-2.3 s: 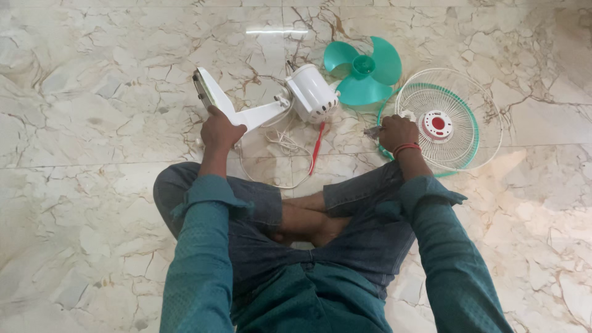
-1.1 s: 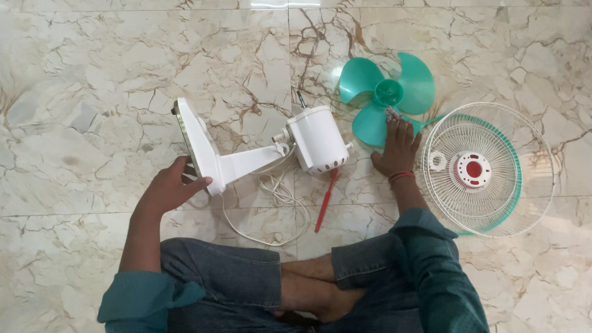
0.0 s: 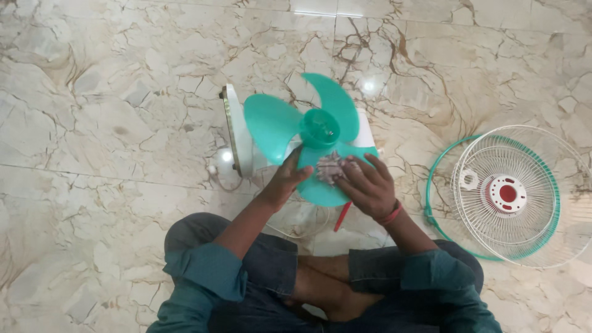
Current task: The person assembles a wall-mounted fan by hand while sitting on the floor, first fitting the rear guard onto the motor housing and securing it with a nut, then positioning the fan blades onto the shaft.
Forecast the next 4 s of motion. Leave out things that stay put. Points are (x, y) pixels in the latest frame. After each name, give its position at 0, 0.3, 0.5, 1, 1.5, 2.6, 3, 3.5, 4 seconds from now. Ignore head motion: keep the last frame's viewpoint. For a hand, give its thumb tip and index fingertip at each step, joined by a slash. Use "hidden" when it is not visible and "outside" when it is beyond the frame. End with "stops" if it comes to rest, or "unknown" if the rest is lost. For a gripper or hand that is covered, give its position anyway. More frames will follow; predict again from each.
white fan body with motor and base: (264, 155) (264, 155) (264, 155) (264, 155) (264, 155) (264, 155) (264, 155) (264, 155) (311, 139)
teal three-blade fan propeller: (319, 128) (313, 135) (309, 144) (306, 150) (306, 164) (306, 180) (319, 188) (430, 141) (440, 107)
small patterned cleaning cloth: (331, 167) (322, 166) (341, 156) (340, 159) (330, 174) (332, 181) (359, 178) (453, 133) (438, 121)
left hand: (309, 168)/(311, 144) (310, 173)/(309, 146) (312, 170)/(308, 149) (309, 170)/(305, 152) (311, 176)/(302, 154) (311, 184)/(311, 174) (316, 197)/(316, 177) (314, 170)/(313, 140) (307, 169)/(308, 137)
right hand: (342, 181)/(338, 175) (334, 193)/(331, 169) (336, 194)/(344, 163) (328, 201)/(335, 174) (327, 211)/(329, 186) (335, 216)/(333, 191) (351, 202)/(354, 182) (440, 152)/(443, 135) (425, 146)/(433, 120)

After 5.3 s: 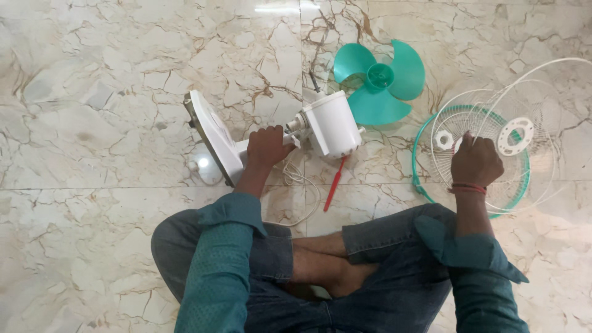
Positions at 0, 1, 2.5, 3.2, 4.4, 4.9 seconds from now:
white fan body with motor and base: (273, 142) (241, 153) (211, 211) stops
white wire rear fan guard: (515, 136) (542, 141) (331, 166) (339, 229) (340, 244) (338, 248)
small patterned cleaning cloth: (467, 139) (486, 160) (335, 230) (302, 171) (279, 199) (276, 201)
left hand: (297, 146)/(278, 135) (267, 153)/(258, 140) (263, 205)/(258, 149) (267, 204)/(278, 164) (258, 208)/(275, 167) (254, 209)/(269, 167)
right hand: (468, 135)/(469, 149) (489, 167)/(492, 186) (352, 254)/(341, 244) (289, 221)/(300, 184) (277, 246)/(285, 219) (275, 248)/(282, 223)

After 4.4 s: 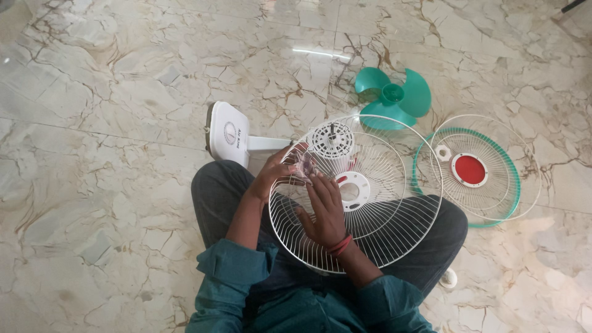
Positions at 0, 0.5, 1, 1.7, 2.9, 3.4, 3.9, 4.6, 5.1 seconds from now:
white fan body with motor and base: (270, 144) (270, 144) (270, 144) (270, 144) (261, 118) (267, 117) (269, 117) (266, 116) (260, 112)
white wire rear fan guard: (351, 191) (349, 192) (346, 188) (346, 184) (344, 180) (346, 177) (346, 173) stops
small patterned cleaning cloth: (306, 166) (304, 166) (299, 164) (301, 173) (300, 165) (302, 157) (301, 154) (300, 156) (296, 157)
left hand: (291, 168)/(305, 147) (288, 167)/(302, 146) (285, 165)/(297, 146) (238, 99)/(206, 70) (213, 98)/(192, 87) (225, 107)/(200, 91) (223, 108)/(198, 93) (224, 105)/(197, 89) (223, 97)/(192, 78)
right hand: (297, 207)/(308, 183) (296, 207)/(306, 183) (295, 204)/(303, 179) (311, 196)/(307, 183) (308, 193)/(304, 178) (302, 190)/(302, 169) stops

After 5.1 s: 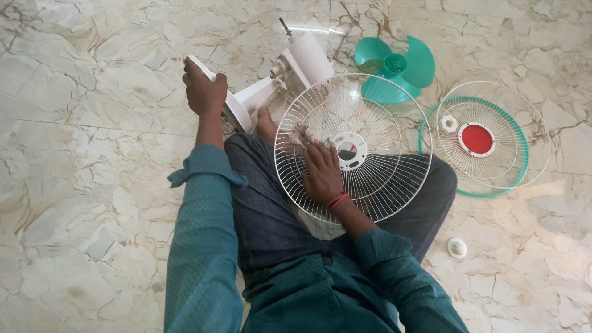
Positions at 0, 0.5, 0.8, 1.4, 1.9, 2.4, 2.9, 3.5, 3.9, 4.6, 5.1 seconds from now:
small patterned cleaning cloth: (300, 137) (303, 143) (301, 144) (305, 143) (356, 106) (348, 114) (346, 124) (345, 112) (343, 114) (340, 104) (338, 108)
left hand: (220, 79)/(186, 60) (216, 64)/(188, 58) (220, 73)/(183, 56) (297, 129)/(295, 115) (294, 125)/(297, 113) (292, 125)/(296, 115) (294, 126)/(298, 113) (292, 130)/(294, 117) (291, 123)/(295, 112) stops
right hand: (304, 175)/(304, 149) (305, 181)/(305, 155) (304, 182)/(306, 157) (310, 177)/(312, 153) (335, 143)/(356, 118) (327, 153)/(349, 124) (321, 166)/(344, 136) (315, 154)/(343, 125) (317, 154)/(343, 125) (313, 142)/(338, 115) (315, 143)/(336, 114)

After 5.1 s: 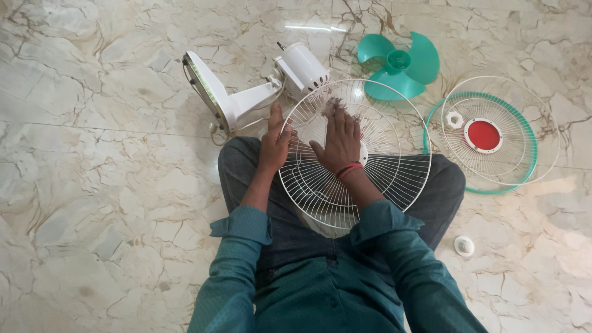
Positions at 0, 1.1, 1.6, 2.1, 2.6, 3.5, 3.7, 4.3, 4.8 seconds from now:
small patterned cleaning cloth: (334, 107) (337, 109) (337, 111) (334, 111) (330, 108) (318, 130) (313, 127) (306, 157) (345, 141)
left hand: (288, 126)/(291, 116) (290, 121)/(292, 112) (292, 124)/(294, 116) (290, 122)/(294, 121) (290, 122)/(292, 123) (293, 126)/(295, 128) stops
right hand: (312, 143)/(332, 114) (318, 138)/(332, 109) (320, 138)/(333, 110) (311, 144)/(333, 114) (303, 145)/(327, 109) (295, 170)/(317, 133) (291, 166)/(311, 129) (301, 196)/(305, 159) (342, 148)/(345, 120)

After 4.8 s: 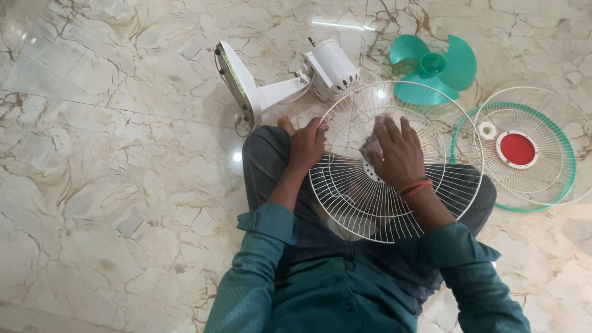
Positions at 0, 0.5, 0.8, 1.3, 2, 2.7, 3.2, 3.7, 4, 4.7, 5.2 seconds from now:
small patterned cleaning cloth: (374, 143) (366, 133) (364, 134) (397, 117) (388, 137) (410, 116) (393, 138) (398, 138) (401, 138) (420, 132) (414, 117)
right hand: (370, 150)/(376, 122) (354, 155)/(366, 128) (352, 153)/(364, 128) (398, 116)/(410, 112) (394, 138)/(389, 133) (406, 125)/(404, 120) (392, 146)/(390, 137) (407, 139)/(405, 135) (405, 143)/(403, 136) (414, 143)/(416, 134) (414, 127)/(412, 126)

